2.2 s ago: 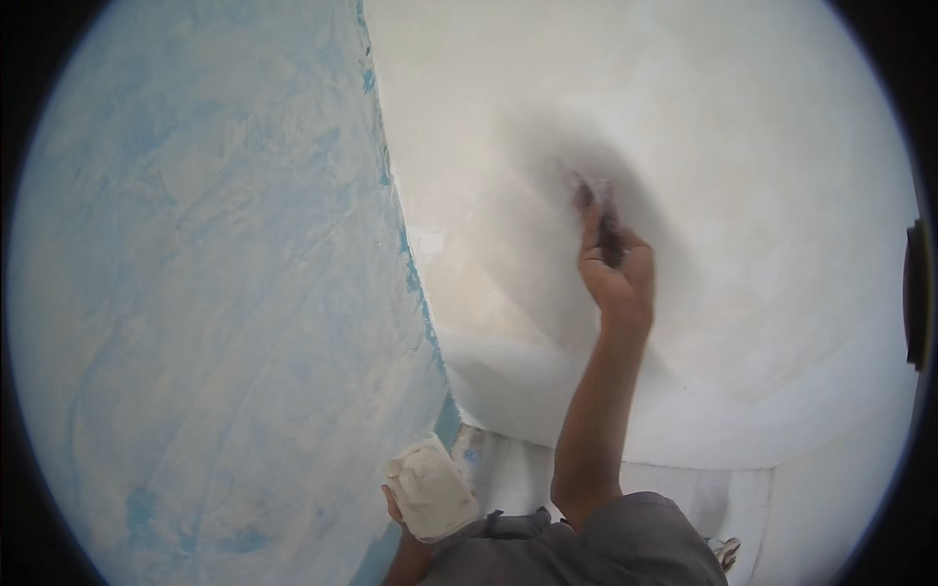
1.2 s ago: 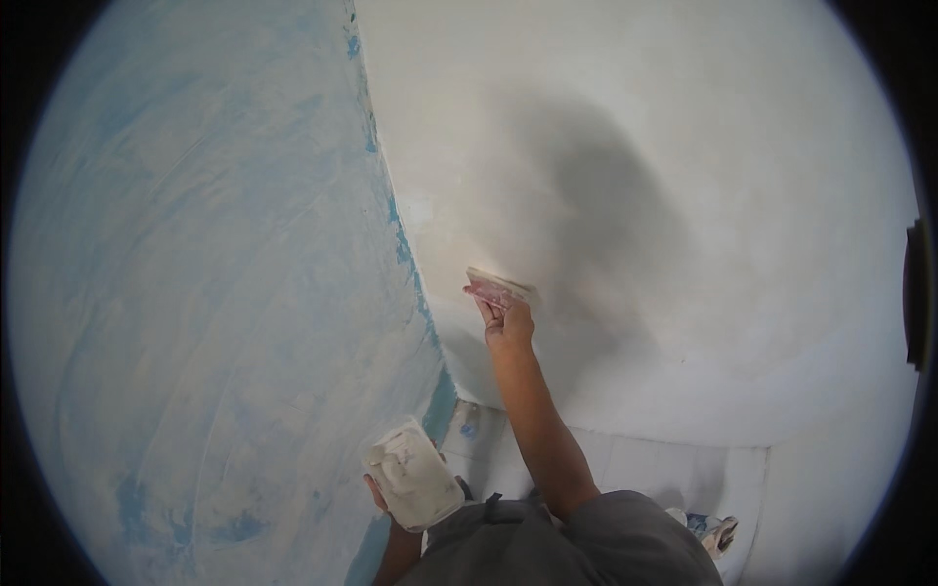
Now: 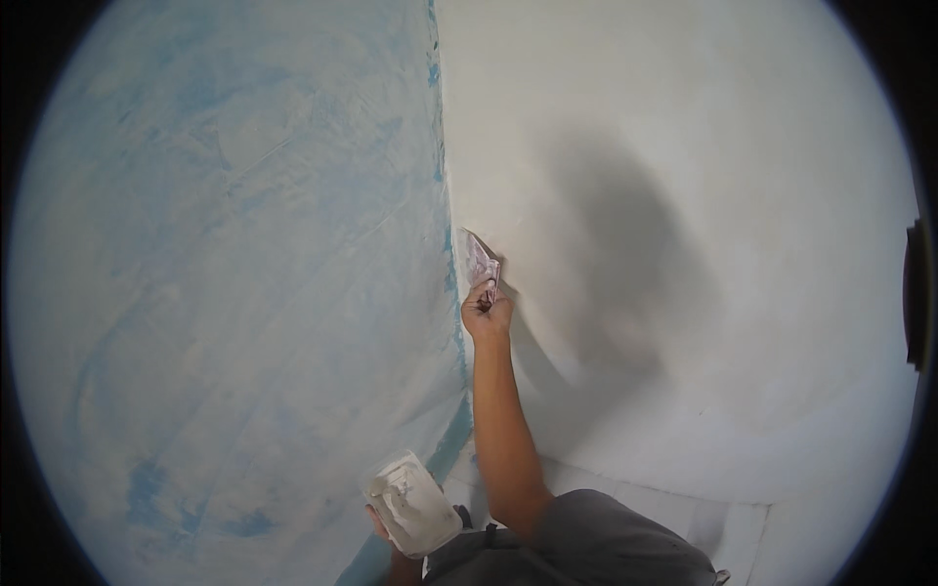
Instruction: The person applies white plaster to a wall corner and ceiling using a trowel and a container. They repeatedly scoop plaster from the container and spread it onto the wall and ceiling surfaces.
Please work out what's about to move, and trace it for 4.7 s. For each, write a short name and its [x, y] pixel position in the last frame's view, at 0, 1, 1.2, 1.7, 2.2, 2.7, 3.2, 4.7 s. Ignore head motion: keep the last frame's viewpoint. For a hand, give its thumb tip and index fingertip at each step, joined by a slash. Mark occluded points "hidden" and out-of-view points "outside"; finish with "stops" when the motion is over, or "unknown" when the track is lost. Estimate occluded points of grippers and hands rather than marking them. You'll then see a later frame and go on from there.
pink plaster scraper: [482, 262] [503, 266] [495, 236] [572, 251] [473, 221] [463, 219] [489, 235] [424, 156]
left hand: [364, 507]/[398, 472] [373, 512]/[405, 476] [372, 509]/[402, 472] [367, 501]/[395, 464] [353, 502]/[379, 462] [357, 500]/[389, 462] [360, 499]/[382, 466] [355, 499]/[393, 463]
right hand: [491, 281]/[487, 269] [515, 279]/[502, 274] [509, 261]/[497, 255] [581, 286]/[572, 272] [486, 264]/[495, 271] [473, 270]/[481, 274] [506, 279]/[513, 285] [431, 214]/[442, 215]

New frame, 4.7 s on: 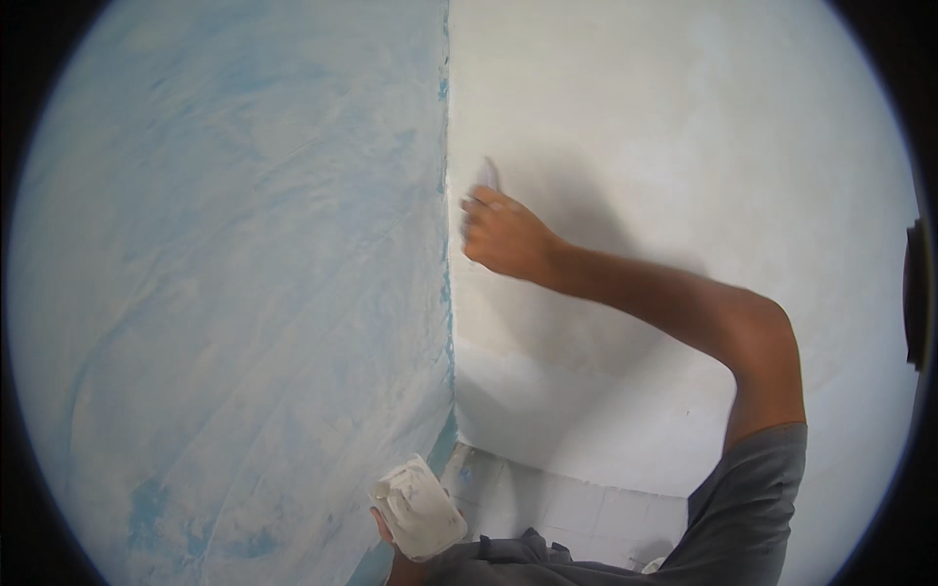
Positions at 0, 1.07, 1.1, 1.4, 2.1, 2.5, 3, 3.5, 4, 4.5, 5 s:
pink plaster scraper: [484, 186] [470, 264] [472, 263] [513, 270] [565, 271] [525, 186] [583, 361] [610, 367] [559, 300] [591, 364] [619, 424]
clear rectangular plaster container: [419, 508] [416, 514] [415, 514] [415, 511] [407, 504] [408, 490] [406, 500] [406, 501] [411, 502] [407, 518] [409, 522]
left hand: [366, 511]/[406, 477] [410, 516]/[399, 484] [430, 515]/[398, 485] [361, 509]/[403, 476] [361, 498]/[407, 473] [360, 482]/[401, 457] [360, 491]/[407, 469] [368, 490]/[404, 471] [362, 494]/[410, 472] [358, 507]/[406, 485] [360, 508]/[412, 490]
right hand: [484, 240]/[493, 242] [478, 311]/[487, 318] [479, 310]/[490, 318] [515, 322]/[520, 321] [546, 315]/[550, 325] [507, 237]/[513, 240] [561, 394]/[565, 393] [596, 403]/[595, 401] [546, 332]/[550, 323] [575, 401]/[578, 391] [599, 455]/[603, 456]

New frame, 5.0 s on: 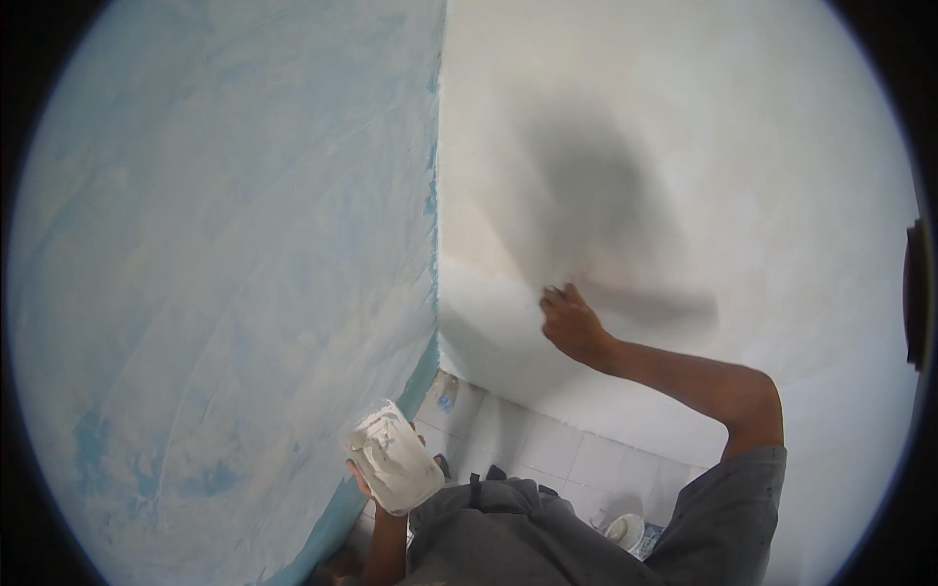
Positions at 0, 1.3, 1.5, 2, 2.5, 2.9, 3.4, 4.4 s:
pink plaster scraper: [561, 290] [577, 317] [519, 315] [558, 333] [607, 352] [552, 337] [555, 329] [510, 270]
clear rectangular plaster container: [393, 457] [367, 456] [364, 452] [350, 455] [348, 455] [348, 451] [352, 449] [358, 447]
left hand: [341, 462]/[382, 423] [316, 446]/[368, 417] [312, 441]/[369, 414] [300, 441]/[356, 417] [298, 440]/[352, 415] [296, 434]/[355, 412] unknown
right hand: [551, 326]/[555, 327] [556, 312]/[575, 313] [504, 310]/[520, 304] [544, 340]/[559, 335] [595, 362]/[603, 360] [552, 335]/[562, 327] [551, 326]/[562, 319] [497, 277]/[516, 258]

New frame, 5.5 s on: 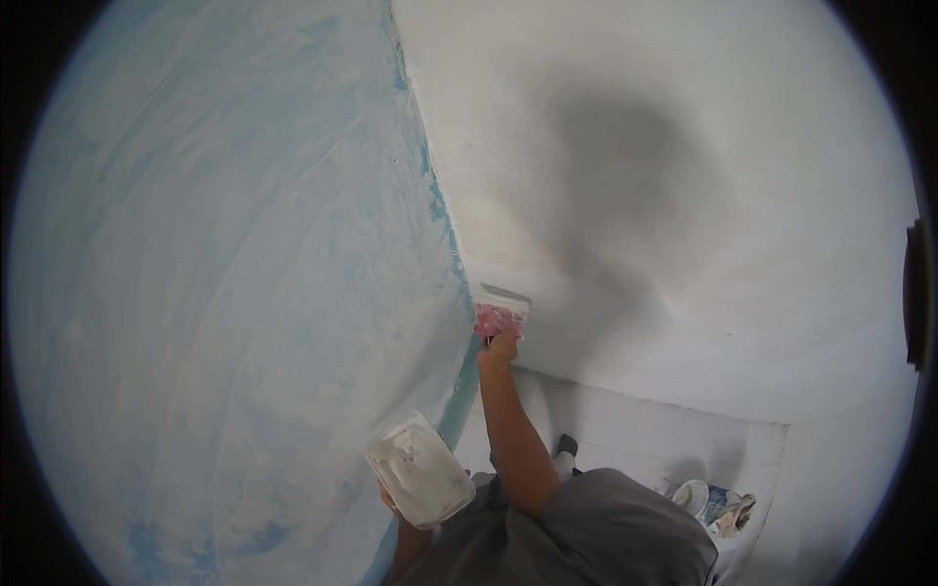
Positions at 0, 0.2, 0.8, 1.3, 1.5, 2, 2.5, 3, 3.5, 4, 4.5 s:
pink plaster scraper: [500, 315] [486, 297] [495, 226] [495, 298] [493, 281] [509, 215] [487, 261] [485, 181] [505, 266] [481, 212] [457, 194]
clear rectangular plaster container: [419, 470] [419, 473] [440, 474] [445, 483] [434, 482] [437, 476] [434, 480] [446, 473] [439, 475] stops
left hand: [373, 482]/[409, 441] [373, 485]/[407, 443] [395, 487]/[423, 440] [404, 496]/[429, 451] [392, 497]/[416, 452] [397, 487]/[420, 442] [395, 497]/[415, 451] [401, 484]/[430, 442] stops
right hand: [503, 320]/[500, 314] [490, 299]/[487, 293] [492, 219]/[491, 219] [496, 303]/[497, 294] [496, 284]/[497, 278] [511, 231]/[515, 217] [479, 258]/[481, 261] [473, 193]/[471, 181] [509, 263]/[505, 260] [479, 224]/[486, 205] [452, 187]/[454, 185]

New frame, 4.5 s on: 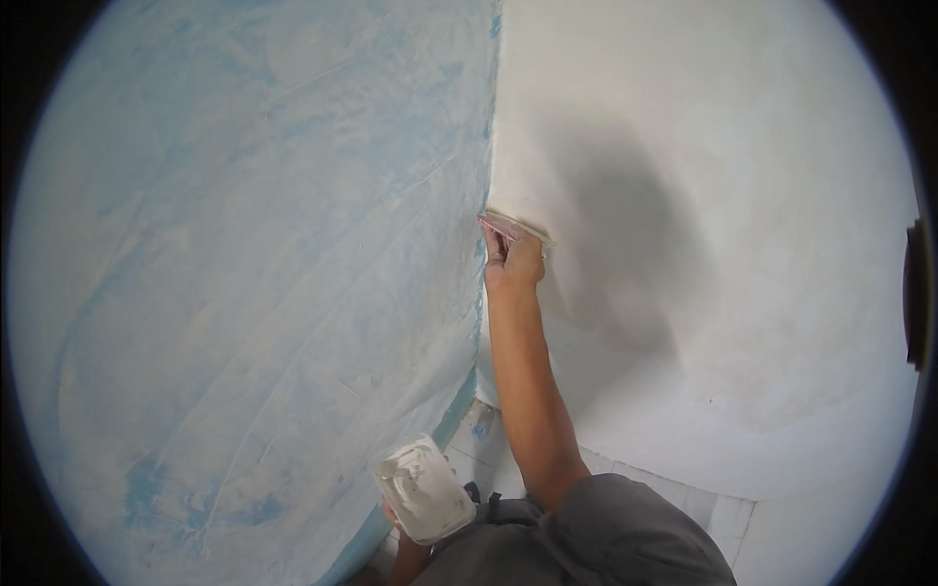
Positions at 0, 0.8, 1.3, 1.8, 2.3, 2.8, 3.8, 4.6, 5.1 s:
pink plaster scraper: [513, 231] [521, 341] [534, 279] [562, 267] [510, 269] [564, 181] [495, 337] [526, 427] [439, 463]
clear rectangular plaster container: [425, 489] [417, 491] [414, 490] [422, 486] [411, 484] [416, 484] [419, 486] [429, 479] [436, 469]
left hand: [380, 497]/[418, 457] [369, 491]/[409, 459] [363, 487]/[414, 452] [372, 489]/[418, 451] [371, 487]/[409, 451] [370, 485]/[409, 448] [370, 492]/[416, 453] [383, 482]/[411, 451] [386, 463]/[412, 440]
right hand: [511, 223]/[511, 222] [522, 347]/[522, 340] [539, 279]/[540, 275] [558, 281]/[564, 260] [507, 266]/[499, 261] [535, 209]/[542, 186] [494, 341]/[488, 334] [540, 435]/[538, 420] [448, 463]/[448, 445]

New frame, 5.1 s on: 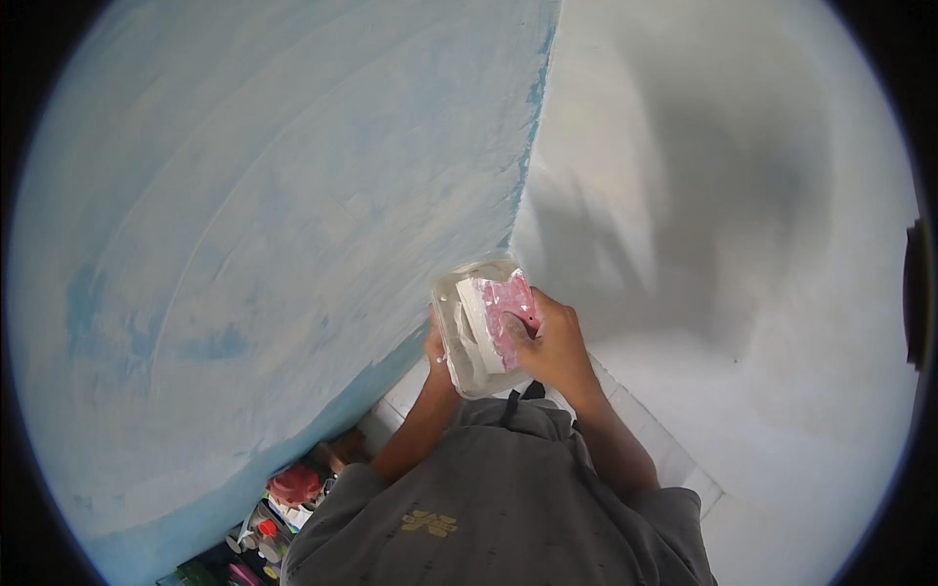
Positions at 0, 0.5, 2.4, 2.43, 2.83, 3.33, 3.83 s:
pink plaster scraper: [497, 318] [500, 314] [540, 267] [543, 264] [559, 269] [528, 236] [541, 259]
clear rectangular plaster container: [484, 328] [496, 320] [359, 346] [362, 349] [372, 369] [370, 360] [368, 354]
left hand: [432, 308]/[466, 289] [437, 306]/[486, 281] [340, 320]/[376, 320] [341, 323]/[377, 323] [348, 345]/[385, 343] [353, 335]/[391, 341] [352, 334]/[391, 341]
right hand: [507, 319]/[512, 299] [506, 317]/[509, 302] [542, 261]/[548, 260] [545, 258]/[550, 257] [554, 266]/[562, 263] [530, 239]/[544, 239] [543, 253]/[552, 259]

